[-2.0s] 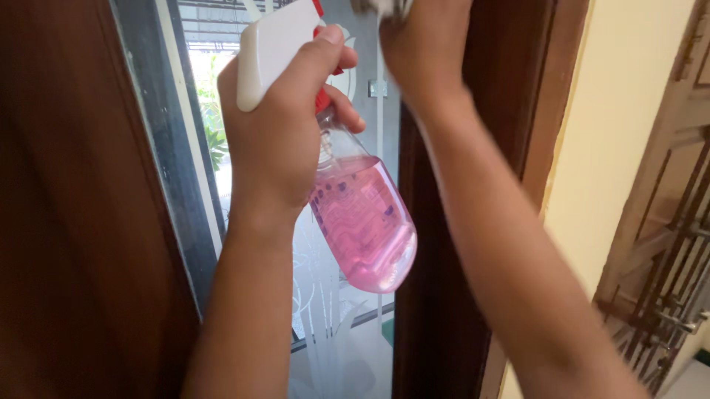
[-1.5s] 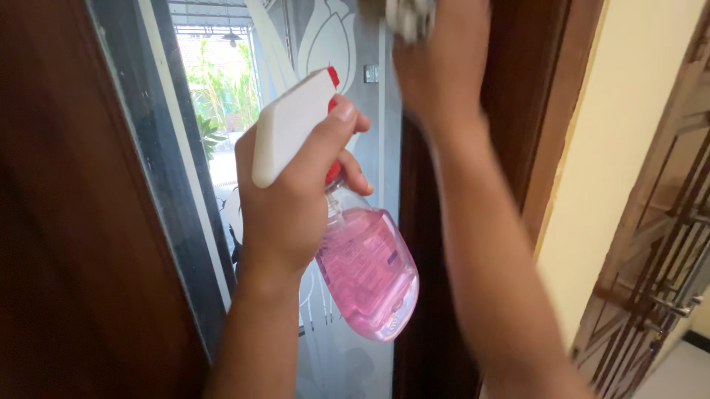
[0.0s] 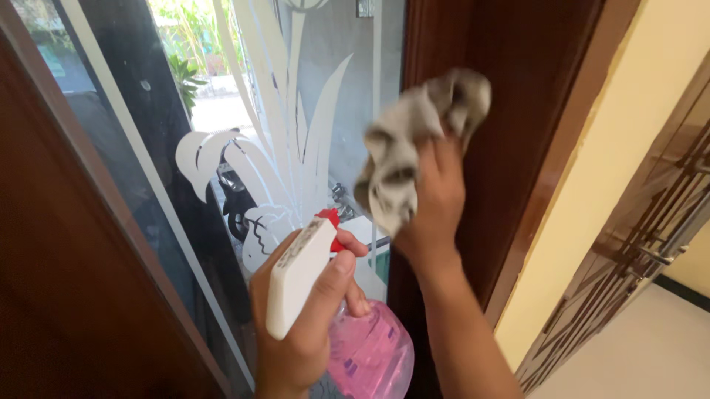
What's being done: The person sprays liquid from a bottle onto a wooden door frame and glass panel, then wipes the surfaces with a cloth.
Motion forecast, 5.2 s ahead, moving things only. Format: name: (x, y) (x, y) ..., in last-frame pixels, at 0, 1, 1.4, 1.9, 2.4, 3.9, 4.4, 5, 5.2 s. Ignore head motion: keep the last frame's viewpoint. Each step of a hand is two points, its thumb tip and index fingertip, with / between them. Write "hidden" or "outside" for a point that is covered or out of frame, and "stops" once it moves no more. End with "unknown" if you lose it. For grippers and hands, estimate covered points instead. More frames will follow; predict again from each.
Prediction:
spray bottle with pink liquid: (338, 310) (329, 325) (327, 317) (330, 304) (340, 301) (356, 300) (355, 307) (361, 309) (361, 310)
beige cleaning cloth: (416, 139) (382, 289) (369, 236) (379, 298) (391, 316) (392, 336) (406, 374) (404, 367) (401, 360)
left hand: (342, 256)/(356, 253) (333, 299)/(334, 296) (333, 297)/(331, 289) (337, 288)/(336, 279) (346, 284)/(343, 276) (362, 281)/(358, 274) (362, 288)/(356, 281) (367, 289)/(362, 282) (366, 289)/(362, 284)
right hand: (374, 171)/(405, 137) (383, 283)/(377, 269) (369, 236)/(370, 221) (369, 301)/(369, 294) (379, 321)/(383, 311) (389, 342)/(378, 342) (400, 364)/(388, 371) (388, 360)/(388, 369) (398, 355)/(392, 361)

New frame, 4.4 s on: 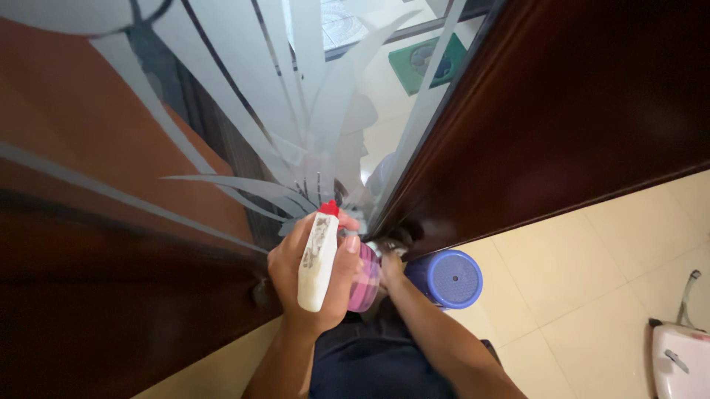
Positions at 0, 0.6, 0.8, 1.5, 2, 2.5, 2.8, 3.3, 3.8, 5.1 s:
spray bottle with pink liquid: (333, 264) (343, 264) (343, 261) (340, 289) (346, 291) (352, 280) (350, 278) (361, 274) (367, 275) outside
beige cleaning cloth: (388, 246) (389, 238) (388, 230) (389, 229) (390, 227) (396, 229) (469, 231) (415, 223) (402, 242) (57, 279)
left hand: (354, 237)/(348, 221) (361, 236)/(357, 222) (361, 231)/(357, 220) (358, 267)/(349, 257) (360, 264)/(352, 257) (364, 252)/(356, 246) (364, 250)/(358, 244) (376, 247)/(368, 241) (381, 249)/(375, 244) outside
right hand: (386, 236)/(372, 237) (375, 228)/(373, 233) (387, 227)/(380, 227) (386, 212)/(382, 210) (387, 218)/(382, 214) (395, 220)/(385, 218) (451, 239)/(452, 219) (391, 240)/(397, 220) (387, 251)/(388, 248) outside

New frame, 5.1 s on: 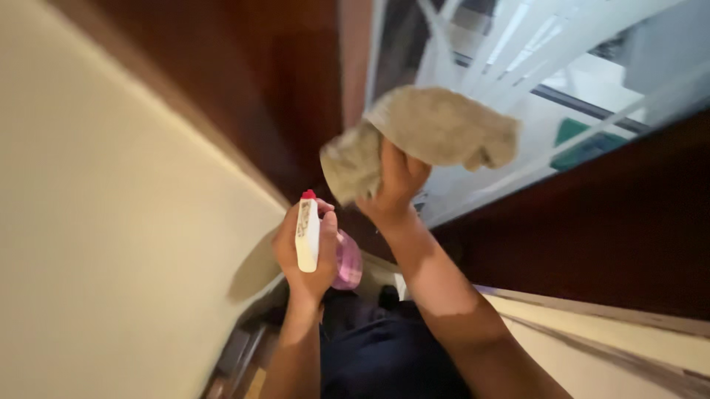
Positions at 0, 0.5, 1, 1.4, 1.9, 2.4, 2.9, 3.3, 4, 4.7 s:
spray bottle with pink liquid: (322, 244) (275, 251) (286, 245) (286, 253) (294, 245) (302, 240) (333, 212) (381, 223) (441, 251) (470, 256)
beige cleaning cloth: (416, 135) (336, 179) (336, 187) (357, 194) (337, 188) (373, 192) (402, 234) (424, 251) (454, 256) (457, 264)
left hand: (329, 215)/(326, 210) (280, 220)/(273, 214) (292, 215)/(283, 211) (291, 226)/(278, 218) (299, 218)/(293, 212) (309, 215)/(299, 207) (347, 191)/(342, 180) (402, 204)/(399, 196) (461, 234)/(456, 223) (490, 236)/(486, 225)
right hand: (350, 156)/(366, 126) (338, 201)/(329, 185) (340, 207)/(331, 195) (364, 208)/(355, 192) (341, 219)/(322, 207) (380, 210)/(375, 196) (401, 235)/(398, 232) (428, 241)/(426, 236) (457, 247)/(454, 240) (460, 259)/(458, 250)

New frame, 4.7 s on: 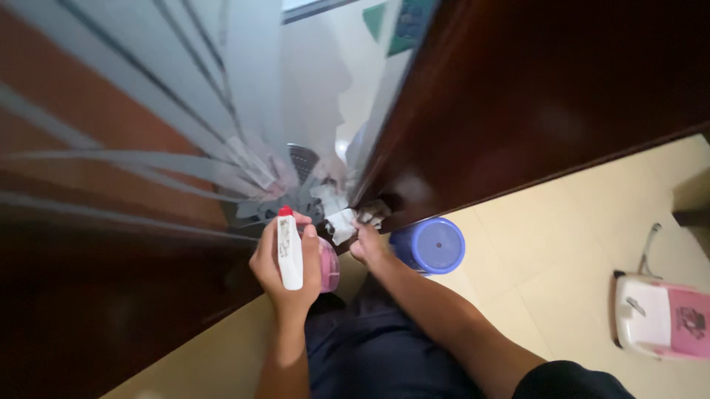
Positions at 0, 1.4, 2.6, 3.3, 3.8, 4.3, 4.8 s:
spray bottle with pink liquid: (301, 255) (348, 248) (340, 248) (340, 243) (330, 248) (328, 255) (264, 293)
beige cleaning cloth: (355, 221) (406, 209) (386, 220) (388, 220) (378, 225) (367, 228) (350, 223)
left hand: (308, 227)/(299, 219) (366, 227)/(359, 216) (360, 227)/(354, 219) (361, 220)/(355, 210) (350, 226)/(342, 217) (347, 232)/(339, 221) (283, 262)/(273, 253)
right hand: (354, 215)/(350, 208) (401, 207)/(407, 200) (389, 217)/(392, 219) (374, 195)/(375, 194) (377, 214)/(381, 215) (354, 204)/(352, 205) (351, 214)/(352, 216)

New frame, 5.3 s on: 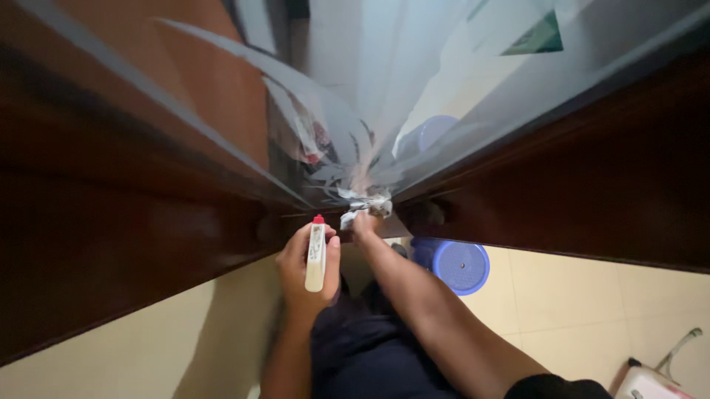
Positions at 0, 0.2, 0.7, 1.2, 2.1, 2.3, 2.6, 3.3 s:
spray bottle with pink liquid: (316, 257) (300, 256) (241, 266) (192, 272) (163, 282) (156, 281) stops
beige cleaning cloth: (365, 213) (356, 217) (318, 221) (298, 221) (200, 184) (163, 161) (118, 150) (220, 204)
left hand: (332, 237)/(327, 229) (314, 235)/(307, 226) (252, 243)/(243, 237) (197, 248)/(186, 242) (160, 259)/(141, 257) (153, 258)/(139, 256) (147, 261)/(130, 260) (150, 257)/(134, 254)
right hand: (359, 203)/(364, 202) (355, 208)/(357, 207) (310, 210)/(310, 210) (292, 209)/(294, 209) (196, 178)/(199, 173) (167, 185)/(168, 172) (110, 184)/(100, 167) (223, 226)/(216, 222)

